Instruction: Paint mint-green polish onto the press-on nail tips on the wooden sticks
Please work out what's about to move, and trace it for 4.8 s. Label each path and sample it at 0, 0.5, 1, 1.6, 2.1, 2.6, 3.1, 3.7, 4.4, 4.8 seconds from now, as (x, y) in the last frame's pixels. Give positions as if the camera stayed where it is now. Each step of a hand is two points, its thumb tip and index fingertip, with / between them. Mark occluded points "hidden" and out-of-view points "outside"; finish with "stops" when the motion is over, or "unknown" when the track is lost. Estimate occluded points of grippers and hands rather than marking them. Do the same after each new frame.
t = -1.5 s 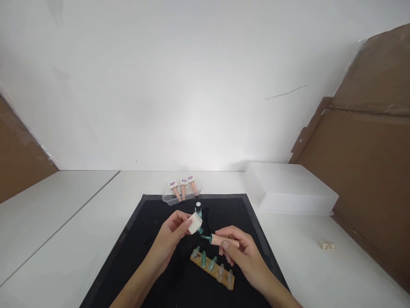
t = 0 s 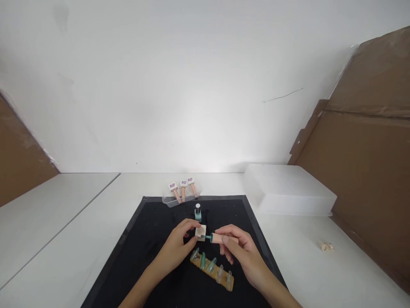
pink-handled polish brush: (220, 239) (222, 234) (228, 220) (226, 222) (226, 221) (232, 232) (228, 245) (229, 240) (230, 240) (224, 242)
wooden stand with press-on nail tips: (212, 269) (212, 269) (212, 263) (219, 251) (197, 248) (195, 250) (197, 254) (198, 256) (199, 256) (196, 252)
left hand: (197, 236)/(205, 229) (185, 271)/(196, 254) (196, 263)/(197, 251) (211, 256)/(207, 242) (210, 250)/(209, 251) (212, 255)/(205, 252) (214, 257)/(208, 256) (214, 262)/(207, 258) (214, 262)/(206, 258) (213, 258)/(204, 255)
right hand: (222, 235)/(214, 236) (225, 229)/(217, 231) (232, 217)/(227, 218) (229, 219)/(224, 221) (228, 219)/(226, 218) (233, 224)/(228, 228) (226, 238)/(224, 244) (229, 233)/(227, 240) (229, 233)/(226, 239) (223, 238)/(219, 240)

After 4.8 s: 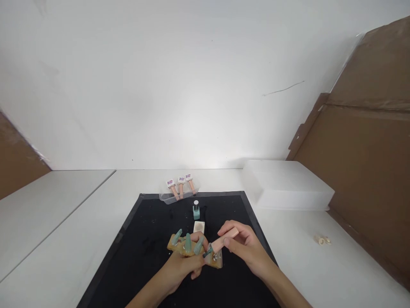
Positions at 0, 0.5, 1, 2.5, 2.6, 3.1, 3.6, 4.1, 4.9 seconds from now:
left hand: (212, 257)/(203, 253) (212, 254)/(204, 253) (211, 255)/(203, 253) (212, 254)/(205, 251) (211, 254)/(204, 251) (211, 253)/(204, 251) (212, 254)/(204, 254) (211, 255)/(203, 255) (212, 265)/(206, 263)
right hand: (222, 237)/(218, 238) (222, 240)/(217, 241) (224, 248)/(220, 246) (226, 251)/(216, 246) (226, 250)/(216, 246) (229, 253)/(217, 254) (228, 250)/(219, 251) (230, 235)/(227, 244) (230, 233)/(229, 248)

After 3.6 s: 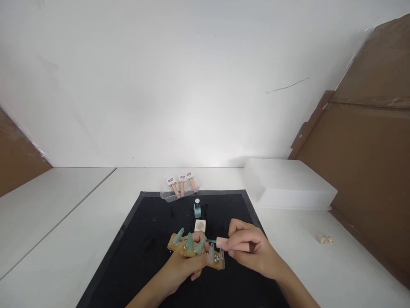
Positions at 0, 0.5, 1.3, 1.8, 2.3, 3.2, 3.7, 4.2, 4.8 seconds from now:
pink-handled polish brush: (229, 245) (232, 238) (232, 237) (232, 242) (231, 249) (233, 244) (230, 243) (229, 250) (229, 250)
wooden stand with press-on nail tips: (196, 252) (196, 252) (198, 257) (202, 260) (205, 262) stops
left hand: (214, 254)/(206, 253) (213, 254)/(205, 254) (214, 264)/(208, 262) (213, 268)/(210, 266) (212, 269)/(211, 268) (211, 275)/(212, 270) (215, 276)/(213, 271) (216, 276)/(214, 273) (213, 273)/(213, 270)
right hand: (231, 249)/(222, 251) (233, 235)/(230, 244) (233, 233)/(232, 247) (228, 239)/(231, 254) (226, 247)/(233, 264) (229, 239)/(237, 258) (225, 241)/(232, 256) (223, 247)/(232, 262) (223, 247)/(232, 264)

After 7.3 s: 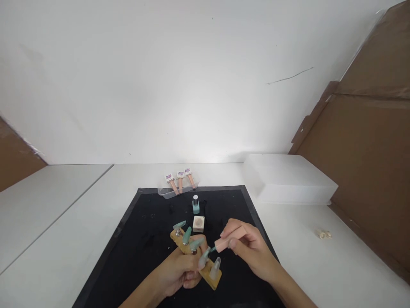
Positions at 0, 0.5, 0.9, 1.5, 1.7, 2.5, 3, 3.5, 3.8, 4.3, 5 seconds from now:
wooden stand with press-on nail tips: (196, 256) (196, 256) (196, 256) (196, 254) (197, 257) (197, 260) (199, 262) (202, 265) (203, 266) (203, 266) (196, 255)
left hand: (207, 265)/(199, 259) (209, 266)/(200, 260) (209, 266)/(200, 260) (208, 265)/(199, 259) (210, 267)/(201, 261) (214, 272)/(204, 264) (211, 277)/(206, 269) (208, 281)/(206, 270) (209, 283)/(207, 274) (209, 280)/(207, 271) (212, 267)/(201, 259)
right hand: (230, 239)/(226, 250) (232, 240)/(228, 250) (236, 234)/(230, 244) (235, 238)/(232, 249) (229, 234)/(228, 249) (232, 228)/(231, 240) (231, 229)/(234, 245) (227, 234)/(236, 251) (223, 231)/(234, 250) (225, 228)/(234, 248) (227, 229)/(227, 245)

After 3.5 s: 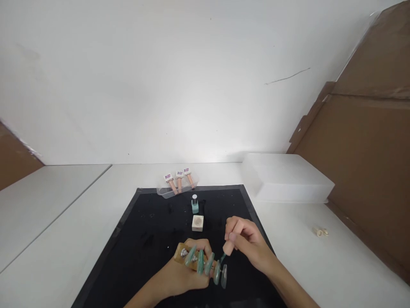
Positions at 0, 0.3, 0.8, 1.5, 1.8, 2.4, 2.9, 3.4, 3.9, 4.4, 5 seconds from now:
wooden stand with press-on nail tips: (202, 264) (203, 264) (203, 264) (195, 254) (196, 254) (202, 259) (203, 258) (204, 258) (203, 257) (201, 257) (195, 252)
left hand: (208, 279)/(206, 268) (208, 281)/(207, 271) (209, 278)/(207, 269) (211, 265)/(201, 257) (214, 265)/(203, 257) (208, 269)/(206, 263) (210, 270)/(209, 264) (209, 269)/(208, 263) (211, 268)/(207, 262) (207, 270)/(206, 263) (210, 266)/(203, 256)
right hand: (227, 232)/(235, 249) (222, 229)/(233, 248) (224, 227)/(233, 246) (226, 227)/(226, 243) (230, 235)/(229, 249) (220, 242)/(230, 260) (222, 238)/(231, 253) (221, 245)/(232, 260) (223, 240)/(233, 256) (224, 239)/(232, 257) (228, 237)/(225, 248)

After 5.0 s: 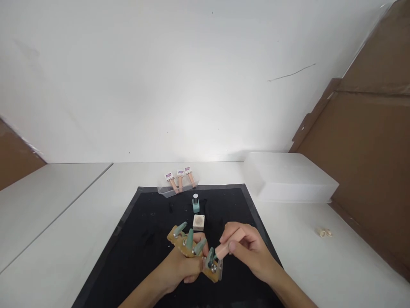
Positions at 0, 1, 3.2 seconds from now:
pink-handled polish brush: (228, 245) (236, 223) (214, 241)
left hand: (210, 267)/(203, 256) (214, 255)/(205, 255) unknown
right hand: (229, 238)/(226, 250) (240, 218)/(234, 223) (214, 249)/(210, 245)

